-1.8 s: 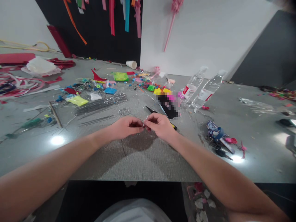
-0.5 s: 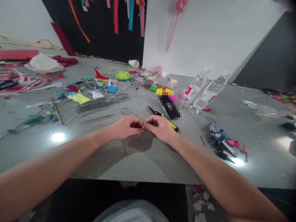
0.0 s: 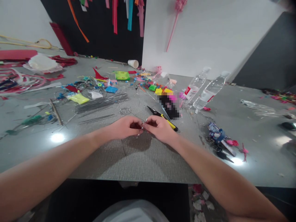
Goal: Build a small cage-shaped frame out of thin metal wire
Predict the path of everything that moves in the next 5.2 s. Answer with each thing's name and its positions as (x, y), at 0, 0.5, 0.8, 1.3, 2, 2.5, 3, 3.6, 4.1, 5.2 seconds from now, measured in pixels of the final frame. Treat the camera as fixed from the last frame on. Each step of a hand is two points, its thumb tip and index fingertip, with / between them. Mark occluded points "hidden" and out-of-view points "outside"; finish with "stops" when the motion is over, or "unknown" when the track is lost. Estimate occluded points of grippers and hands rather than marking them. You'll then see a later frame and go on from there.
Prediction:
small metal wire frame: (142, 127) (141, 128) (141, 129) (141, 128) (141, 128) (141, 129) (141, 131) (141, 131) stops
right hand: (140, 126)/(146, 127) (141, 125)/(146, 129) (141, 125)/(146, 128) (141, 126)/(145, 126) (142, 126)/(145, 127) (141, 127)/(146, 129) (142, 129)/(146, 131) (142, 130)/(146, 131) stops

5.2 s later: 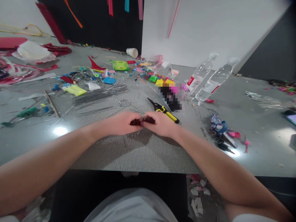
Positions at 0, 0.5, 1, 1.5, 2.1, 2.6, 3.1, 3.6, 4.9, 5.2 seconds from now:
small metal wire frame: (141, 126) (141, 126) (141, 126) (140, 124) (141, 123) (141, 123) (142, 122) (142, 123) (116, 166) (123, 154)
left hand: (142, 128)/(139, 129) (142, 128)/(139, 129) (142, 127)/(140, 128) (141, 126)/(140, 127) (144, 124)/(140, 127) (145, 124)/(142, 127) (146, 122)/(144, 125) (146, 122)/(145, 122) (116, 176)/(123, 168) (128, 159)/(131, 155)
right hand: (143, 124)/(146, 125) (143, 124)/(145, 125) (142, 124)/(146, 125) (142, 122)/(145, 122) (141, 121)/(146, 121) (140, 120)/(145, 119) (142, 117)/(144, 115) (142, 117)/(144, 115) (98, 114)/(101, 112) (101, 105)/(102, 108)

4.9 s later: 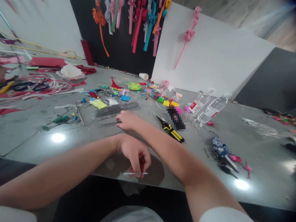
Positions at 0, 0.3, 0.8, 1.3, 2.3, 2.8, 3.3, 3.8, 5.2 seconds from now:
small metal wire frame: (135, 174) (139, 165) (152, 129) (151, 129) (152, 124) (153, 124) (152, 129) stops
thin metal wire strand: hidden (119, 115) (157, 109) (155, 125) (156, 125) (157, 123) (156, 125) (157, 126) (156, 128)
left hand: (136, 183)/(140, 176) (144, 169)/(145, 166) (155, 131)/(153, 129) (156, 128)/(155, 127) (154, 121)/(153, 120) (155, 122)/(154, 121) (156, 126)/(154, 127) (157, 129)/(156, 128) (156, 129)/(153, 131)
right hand: (116, 126)/(119, 124) (120, 119)/(121, 121) (156, 116)/(156, 117) (155, 128)/(155, 130) (158, 123)/(158, 126) (160, 121)/(161, 125) (157, 126)/(158, 127) (156, 127)/(159, 130) (156, 129)/(157, 129)

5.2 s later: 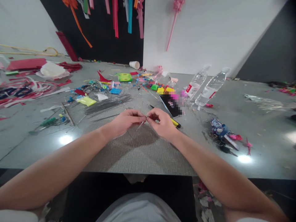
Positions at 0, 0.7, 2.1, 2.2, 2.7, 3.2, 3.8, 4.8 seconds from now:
small metal wire frame: (144, 120) (146, 119) (145, 120) (145, 120) (146, 119) (146, 119) (145, 117) (143, 111)
left hand: (146, 119)/(144, 121) (145, 117)/(144, 122) (146, 119)/(143, 124) (146, 118)/(144, 123) (146, 118)/(145, 122) (146, 119)/(143, 124) (146, 118)/(143, 123) (144, 114)/(140, 120)
right hand: (147, 119)/(148, 118) (147, 119)/(148, 119) (148, 120)/(148, 122) (148, 120)/(149, 122) (148, 118)/(149, 119) (147, 119)/(148, 121) (147, 119)/(148, 120) (160, 107)/(156, 110)

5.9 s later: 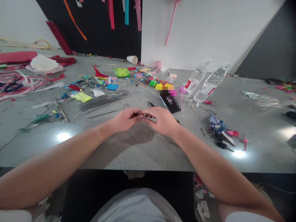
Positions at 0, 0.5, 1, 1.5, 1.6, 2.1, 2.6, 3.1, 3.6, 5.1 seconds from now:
left hand: (143, 116)/(143, 120) (144, 117)/(141, 122) (144, 119)/(140, 123) (143, 116)/(137, 122) (143, 116)/(137, 122) (142, 116)/(138, 121) (141, 115)/(137, 120) (141, 114)/(137, 119) (142, 113)/(137, 120) (143, 119)/(139, 123)
right hand: (144, 120)/(141, 116) (143, 121)/(142, 118) (143, 122)/(144, 124) (146, 120)/(142, 118) (146, 119)/(142, 118) (145, 121)/(146, 118) (142, 119)/(145, 115) (143, 118)/(146, 116) (144, 117)/(147, 117) (141, 122)/(144, 122)

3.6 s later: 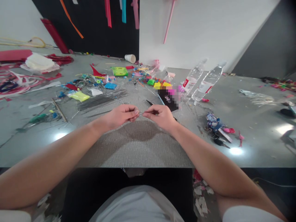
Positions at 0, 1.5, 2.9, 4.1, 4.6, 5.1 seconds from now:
right hand: (142, 115)/(145, 116) (139, 120)/(143, 120) (144, 111)/(146, 117) (142, 113)/(144, 121) (143, 111)/(143, 118) (140, 115)/(143, 122)

